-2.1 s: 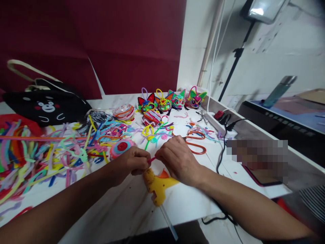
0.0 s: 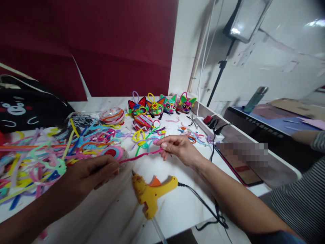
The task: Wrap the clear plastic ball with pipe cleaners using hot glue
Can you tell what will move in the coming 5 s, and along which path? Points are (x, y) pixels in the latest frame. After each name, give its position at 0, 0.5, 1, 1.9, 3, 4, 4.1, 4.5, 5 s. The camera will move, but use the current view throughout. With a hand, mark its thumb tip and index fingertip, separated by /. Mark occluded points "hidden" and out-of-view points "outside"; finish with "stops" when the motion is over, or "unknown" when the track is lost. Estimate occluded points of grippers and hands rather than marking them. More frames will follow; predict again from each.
magenta pipe cleaner: (141, 156) (142, 156) (147, 156) (170, 158) (167, 150) (162, 158) (162, 160) (163, 155) (175, 152)
clear plastic ball with red, blue and pink rings: (112, 155) (112, 155) (112, 155) (109, 162) (148, 153) (149, 156) (149, 156) (146, 154) (146, 156)
left hand: (119, 164)/(114, 180) (118, 170)/(110, 185) (129, 173)/(121, 187) (115, 167)/(111, 151) (154, 155)/(151, 138) (160, 159)/(156, 143) (160, 160)/(156, 145) (152, 158)/(151, 141) (150, 161)/(148, 141)
right hand: (160, 145)/(158, 148) (160, 144)/(164, 145) (170, 135)/(174, 138) (174, 128)/(179, 132) (164, 154)/(163, 155) (160, 159)/(160, 162) (159, 161)/(160, 164) (159, 164)/(159, 156) (161, 157)/(164, 158)

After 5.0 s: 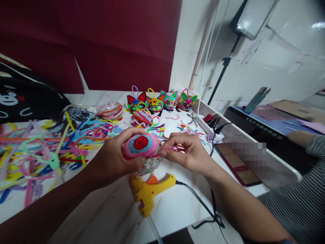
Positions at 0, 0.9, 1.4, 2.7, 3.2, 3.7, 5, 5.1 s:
magenta pipe cleaner: (174, 149) (168, 150) (167, 153) hidden hidden hidden (154, 160) (155, 159)
clear plastic ball with red, blue and pink rings: (143, 152) (145, 158) (146, 163) (145, 165) (144, 162) (142, 163) (141, 154) (142, 154)
left hand: (147, 158)/(146, 137) (148, 163)/(148, 143) (147, 169)/(149, 145) (142, 171)/(150, 144) (139, 164)/(148, 142) (143, 177)/(149, 144) (152, 161)/(149, 138) (153, 162)/(151, 139)
right hand: (159, 154)/(162, 156) (160, 160)/(163, 153) (159, 164)/(167, 152) (161, 161)/(152, 145) (159, 153)/(155, 144) (157, 158)/(155, 141) (154, 166)/(160, 143) (155, 163)/(161, 146)

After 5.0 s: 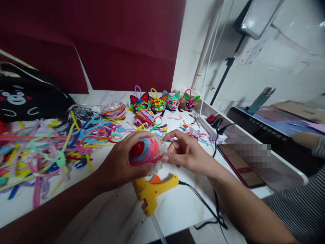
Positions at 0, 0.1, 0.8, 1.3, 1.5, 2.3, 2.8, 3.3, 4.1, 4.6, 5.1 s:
magenta pipe cleaner: (158, 159) (159, 159) (172, 155) (176, 158) (176, 158) (171, 151) (167, 143) (169, 145) (167, 148) (141, 140) (120, 133)
clear plastic ball with red, blue and pink rings: (146, 153) (146, 153) (149, 162) (150, 167) (150, 169) (149, 165) (151, 143) (147, 146) (144, 148) (124, 144) (106, 140)
left hand: (156, 161)/(153, 137) (157, 162)/(155, 139) (156, 170)/(159, 146) (153, 178)/(161, 153) (151, 182)/(162, 155) (155, 181)/(155, 131) (150, 152)/(134, 120) (156, 157)/(140, 125) (150, 154)/(144, 130) unknown
right hand: (159, 165)/(164, 143) (160, 163)/(165, 146) (161, 160)/(165, 162) (166, 167)/(167, 167) (164, 170)/(166, 163) (164, 168)/(158, 147) (165, 146)/(166, 131) (156, 156)/(165, 136) (155, 155)/(162, 138) (168, 194)/(155, 179) (155, 189)/(154, 181)

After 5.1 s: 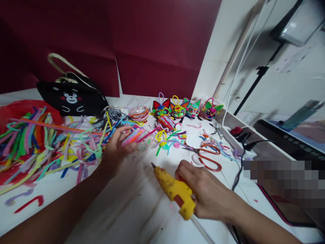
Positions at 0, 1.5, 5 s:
yellow hot glue gun: (174, 190) (183, 163) (154, 182)
left hand: (137, 141)/(132, 129) (135, 143)/(131, 132) (131, 142)/(125, 131)
right hand: (177, 195)/(177, 186) (179, 168)/(179, 167) unknown

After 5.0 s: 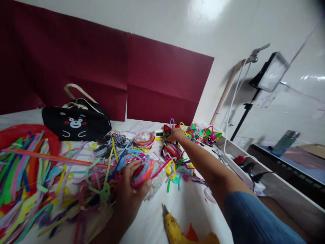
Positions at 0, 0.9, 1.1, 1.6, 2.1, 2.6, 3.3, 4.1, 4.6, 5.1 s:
magenta pipe cleaner: (160, 169) (170, 173) (169, 175) (177, 185) (186, 195) (187, 197) (188, 199) stops
clear plastic ball with red, blue and pink rings: (146, 176) (157, 179) (156, 179) (159, 185) (164, 192) stops
yellow hot glue gun: (178, 234) outside (181, 242) (217, 238) (211, 238) (211, 238) (210, 238) (211, 239) (212, 231) (211, 239)
left hand: (147, 177)/(139, 163) (159, 181)/(148, 164) (159, 184)/(148, 165) (163, 192)/(153, 168) (168, 200)/(161, 172) stops

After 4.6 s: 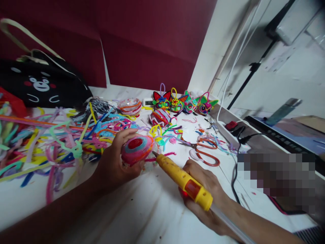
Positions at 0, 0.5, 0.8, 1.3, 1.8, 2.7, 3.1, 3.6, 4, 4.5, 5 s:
magenta pipe cleaner: (163, 156) (165, 158) (163, 156) (163, 157) (163, 157) (165, 160) (163, 157) (166, 160) (165, 159) (166, 162) (165, 158)
yellow hot glue gun: (183, 180) (181, 186) (183, 180) (184, 180) (184, 182) (182, 190) (185, 182) (183, 189) (185, 188) (182, 196) (186, 185)
right hand: (186, 187)/(185, 191) (184, 196)/(185, 196) (186, 189)/(187, 191) (186, 189)/(188, 193) (186, 191)/(190, 195) (186, 199)/(189, 202) (186, 191)/(189, 195) (185, 200)/(189, 199) (188, 199)/(189, 198) (185, 198)/(191, 204) (188, 192)/(190, 194)

